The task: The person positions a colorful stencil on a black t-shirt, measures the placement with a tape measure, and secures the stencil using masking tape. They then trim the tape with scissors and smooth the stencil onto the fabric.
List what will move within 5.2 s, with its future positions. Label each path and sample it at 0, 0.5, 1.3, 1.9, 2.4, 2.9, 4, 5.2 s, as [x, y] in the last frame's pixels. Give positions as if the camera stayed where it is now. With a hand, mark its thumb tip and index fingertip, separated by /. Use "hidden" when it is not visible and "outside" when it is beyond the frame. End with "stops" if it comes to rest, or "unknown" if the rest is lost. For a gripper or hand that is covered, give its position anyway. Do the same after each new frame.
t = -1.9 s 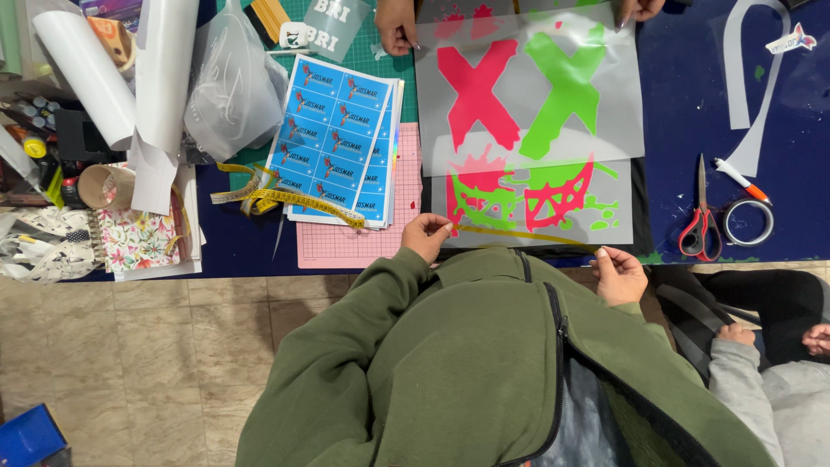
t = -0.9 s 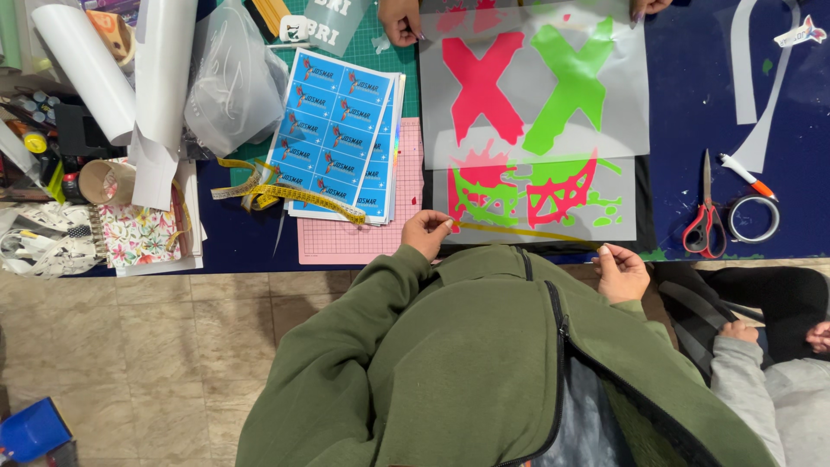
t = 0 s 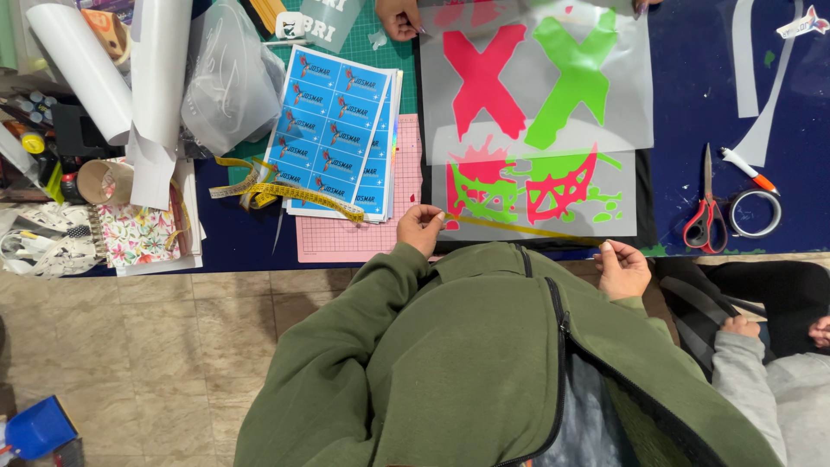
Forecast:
strip of amber tape: [521, 228] [520, 230] [519, 228] [517, 223] [512, 223] [552, 263] [508, 276] [525, 285]
left hand: [441, 215]/[439, 212] [440, 214]/[437, 211] [439, 213]/[436, 210] [435, 220]/[431, 216] [440, 268]/[435, 268] [512, 331]/[509, 332] outside [494, 385]/[498, 394]
right hand: [607, 243]/[610, 242] [605, 242]/[607, 241] [604, 242]/[607, 240] [603, 227]/[607, 226] [568, 164]/[570, 162] [589, 190]/[591, 188] [514, 241]/[515, 240] [532, 260]/[534, 258]

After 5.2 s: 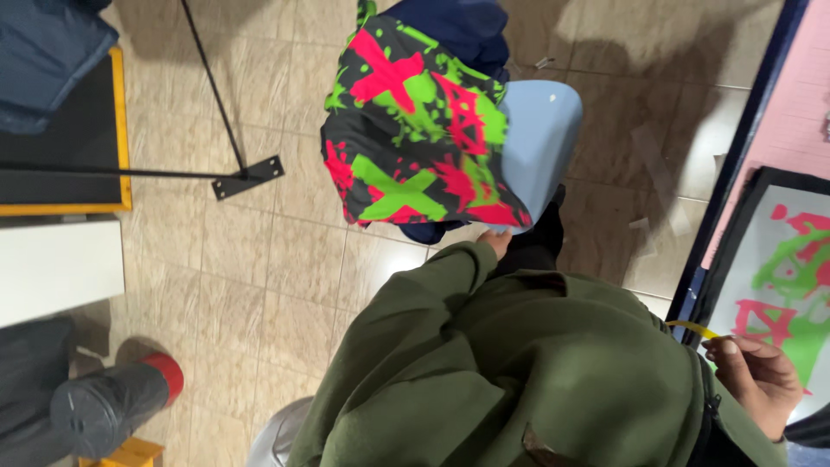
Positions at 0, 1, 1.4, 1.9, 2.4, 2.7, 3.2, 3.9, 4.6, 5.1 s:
strip of amber tape: [687, 326] outside [815, 431] [808, 421] [801, 421] [802, 421] [803, 422] [806, 429] [799, 441] [799, 440]
black shirt with neon green and pink print: [418, 136] [605, 220] [605, 220] hidden hidden hidden hidden hidden hidden hidden
left hand: [536, 237]/[521, 235] [810, 384]/[808, 382] outside outside outside outside outside outside [804, 379]/[798, 408] [805, 384]/[804, 411]
right hand: [730, 349]/[733, 353] outside outside outside outside outside outside outside outside outside

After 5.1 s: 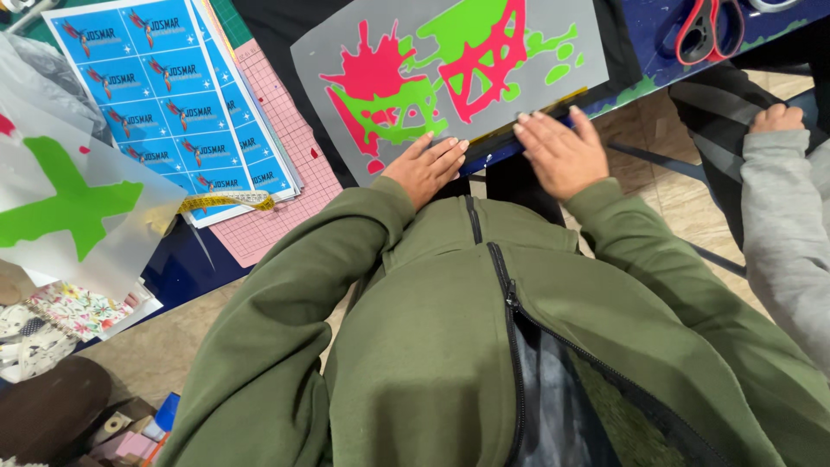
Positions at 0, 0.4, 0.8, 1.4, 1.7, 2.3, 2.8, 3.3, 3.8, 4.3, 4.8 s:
strip of amber tape: [490, 132] [491, 133] [489, 132] [480, 138] [475, 138] [509, 128] stops
red-handled scissors: [708, 19] [708, 19] [708, 19] [708, 19] [708, 19] [708, 19] [730, 6] [706, 26] outside outside outside
roll of tape: [773, 3] [773, 3] [773, 3] [773, 3] [773, 3] [773, 3] [773, 3] [773, 3] [773, 3] [796, 24] outside
left hand: [436, 181]/[460, 155] [438, 183]/[462, 157] [434, 181]/[462, 156] [374, 222]/[394, 182] [378, 224]/[388, 188] [393, 200]/[395, 170] [677, 43]/[683, 21] [703, 42]/[701, 33] [693, 55]/[690, 47] [630, 77]/[630, 74] [500, 127]/[490, 125]
right hand: [527, 150]/[518, 126] [565, 131]/[558, 108] [570, 130]/[566, 106] [571, 132]/[568, 105] [564, 135]/[566, 106] [660, 89]/[671, 68] [674, 86]/[712, 62] [659, 110]/[690, 92] [795, 123]/outside outside outside

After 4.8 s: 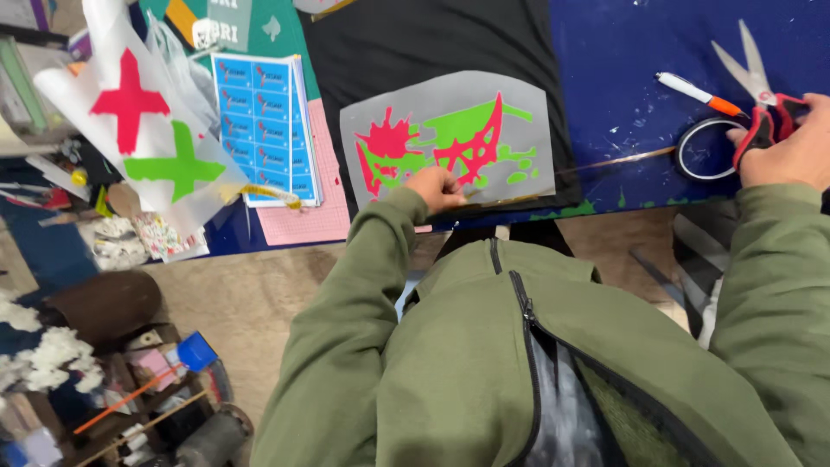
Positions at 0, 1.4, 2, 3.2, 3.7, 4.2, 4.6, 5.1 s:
strip of amber tape: hidden [503, 180] [371, 181] [417, 145] [416, 149] [413, 152] [409, 149] [399, 149]
red-handled scissors: [765, 99] [603, 173] [555, 203] stops
roll of tape: [711, 149] [703, 172] stops
left hand: [463, 202]/[457, 199] [404, 214]/[417, 208] [302, 200]/[323, 194] [360, 150]/[365, 148] [358, 149]/[354, 149] [357, 151]/[350, 151] [346, 152]/[333, 143] [423, 167]/[402, 131]
right hand: [727, 144]/[795, 113] [578, 206]/[621, 182] [409, 232]/[399, 210] [449, 118]/[454, 119] [448, 123]/[457, 123] [448, 128]/[461, 121] [448, 126]/[460, 118] [430, 131]/[422, 112]

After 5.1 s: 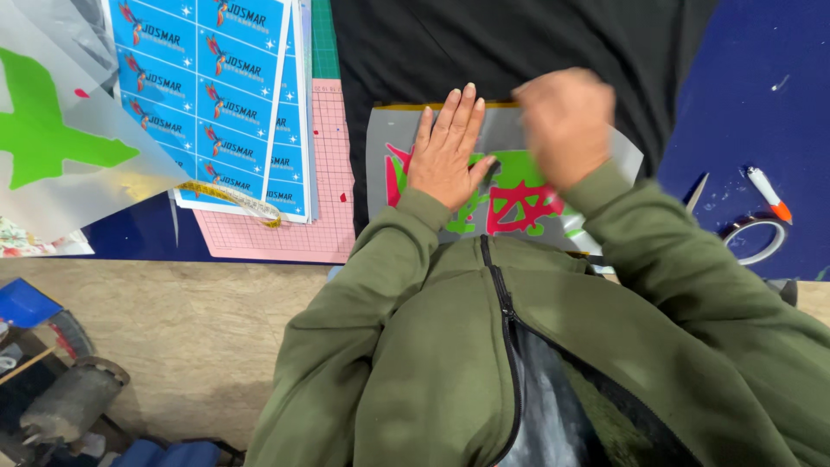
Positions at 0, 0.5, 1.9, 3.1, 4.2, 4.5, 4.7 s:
strip of amber tape: [444, 106] [451, 110] [486, 32] stops
red-handled scissors: [694, 198] [694, 198] [754, 235] [782, 255] [731, 279] [762, 353] outside
left hand: [491, 160]/[476, 102] [485, 162]/[479, 106] [587, 168]/[611, 132] [670, 197]/[718, 168] [736, 251]/[729, 245] [727, 250]/[717, 239] [720, 255]/[712, 247]
right hand: [525, 121]/[526, 92] [537, 154]/[531, 115] [728, 266]/[743, 253] [691, 285]/[723, 271] [684, 293]/[750, 265] [722, 359]/[726, 326] [790, 277]/outside

